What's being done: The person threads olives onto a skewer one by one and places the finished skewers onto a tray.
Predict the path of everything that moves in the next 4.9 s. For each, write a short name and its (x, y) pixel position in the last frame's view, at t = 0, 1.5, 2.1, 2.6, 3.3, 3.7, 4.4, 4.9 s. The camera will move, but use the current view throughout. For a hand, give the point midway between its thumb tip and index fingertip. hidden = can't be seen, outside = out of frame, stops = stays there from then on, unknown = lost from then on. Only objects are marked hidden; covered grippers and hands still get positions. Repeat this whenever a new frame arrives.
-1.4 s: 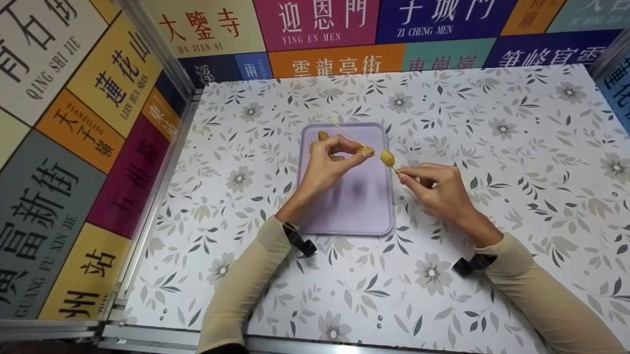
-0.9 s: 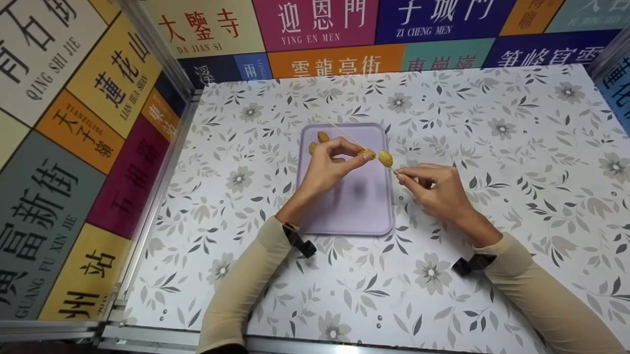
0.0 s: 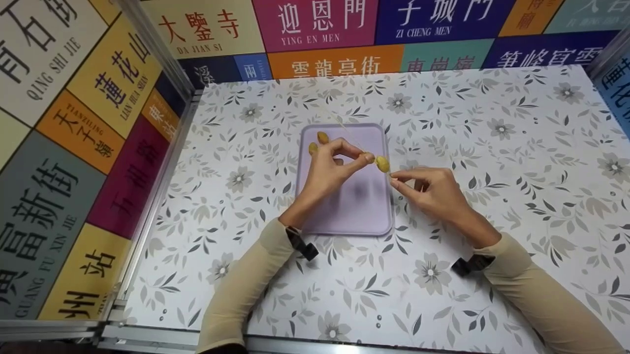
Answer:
yellow-green olive: (368, 157) (382, 143) (378, 146) (378, 146) (374, 150) (368, 158) stops
yellow-green olive: hidden (328, 156) (330, 157) (332, 161) (319, 125) (311, 120) (310, 119) (309, 116)
left hand: (372, 152) (332, 143) (335, 154) (340, 156) (326, 121) (317, 115) stops

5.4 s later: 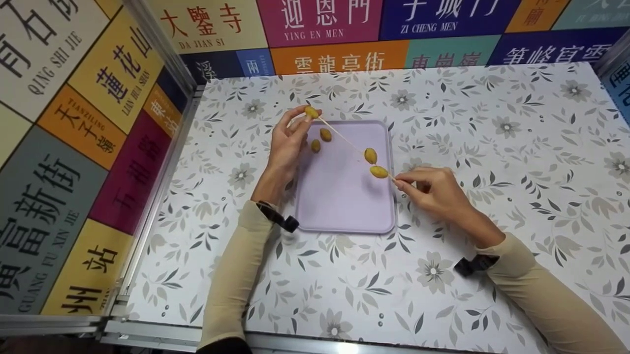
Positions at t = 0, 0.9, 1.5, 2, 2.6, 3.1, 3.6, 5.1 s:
yellow-green olive: (312, 112) (313, 112) (312, 112) (315, 114) (316, 114) (316, 118) (319, 120) (337, 123)
left hand: (316, 108) (315, 106) (316, 106) (319, 108) (320, 110) (322, 114) (326, 117) (344, 122)

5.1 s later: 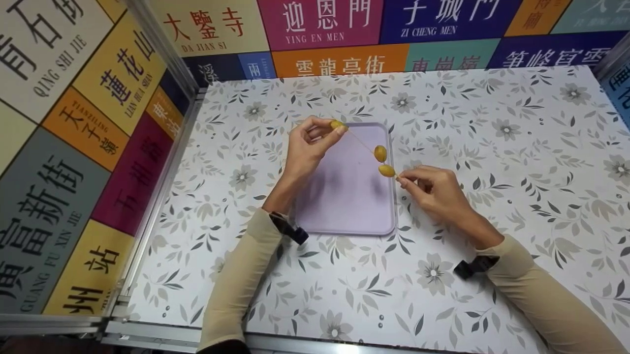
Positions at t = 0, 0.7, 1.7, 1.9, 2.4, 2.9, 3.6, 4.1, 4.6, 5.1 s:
yellow-green olive: (338, 125) (345, 129) (351, 132) (353, 133) (357, 136) (361, 139) (361, 142) (362, 143) stops
left hand: (345, 124) (352, 128) (357, 131) (359, 132) (364, 135) (368, 139) (367, 141) stops

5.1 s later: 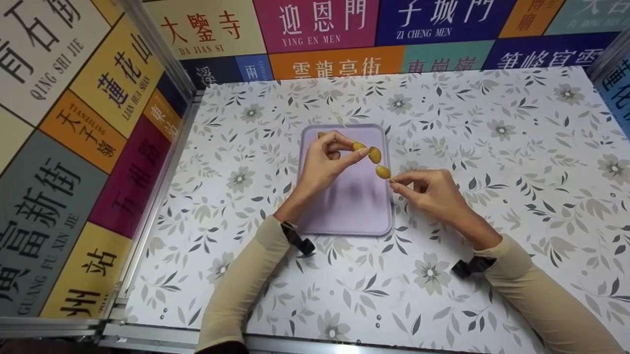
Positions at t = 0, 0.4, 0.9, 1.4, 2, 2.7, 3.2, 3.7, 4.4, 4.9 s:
thin wooden skewer: (364, 147) (367, 146) (369, 145) (366, 146) (364, 149) (360, 151) (355, 152) stops
yellow-green olive: (383, 172) (387, 164) (389, 159) (388, 162) (386, 163) (385, 165) (383, 168) stops
yellow-green olive: (374, 154) (372, 153) (372, 152) (370, 154) (369, 156) (368, 159) (366, 161) (365, 162) (365, 164) (363, 167)
yellow-green olive: hidden hidden (314, 150) (314, 150) (317, 152) (316, 145) (309, 129) stops
left hand: (366, 145) (363, 140) (323, 137) (319, 146) (322, 149) (325, 142) (316, 123) stops

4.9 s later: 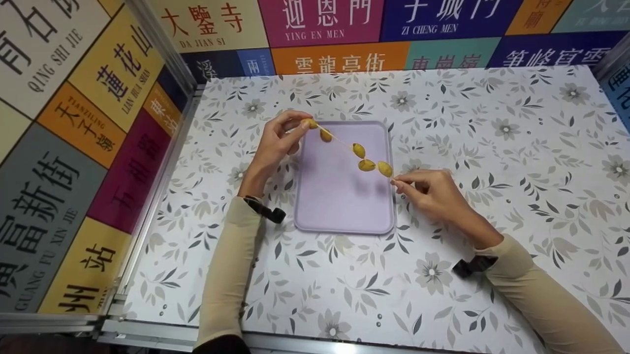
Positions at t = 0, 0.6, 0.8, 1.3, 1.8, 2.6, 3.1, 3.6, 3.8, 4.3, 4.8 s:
yellow-green olive: (309, 124) (314, 125) (315, 126) (320, 130) (326, 131) (335, 135) (340, 138) (344, 142) stops
left hand: (315, 118) (322, 120) (323, 122) (329, 125) (335, 129) (344, 133) (348, 135) (352, 139) stops

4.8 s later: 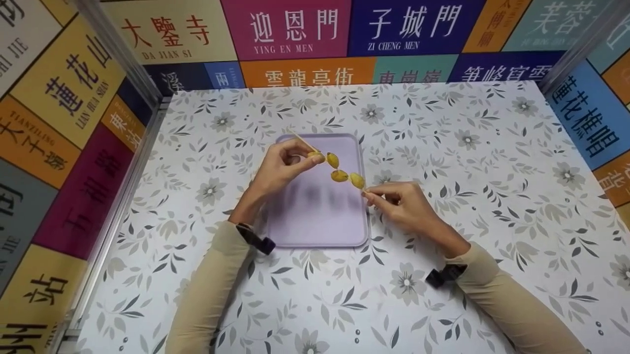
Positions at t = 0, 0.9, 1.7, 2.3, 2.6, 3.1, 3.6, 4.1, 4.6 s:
yellow-green olive: (297, 149) (297, 149) (301, 153) (297, 137) (292, 127) stops
left hand: (325, 153) (303, 143) (309, 150) (306, 132) (300, 124) (290, 118) (289, 120) (291, 121) (295, 120)

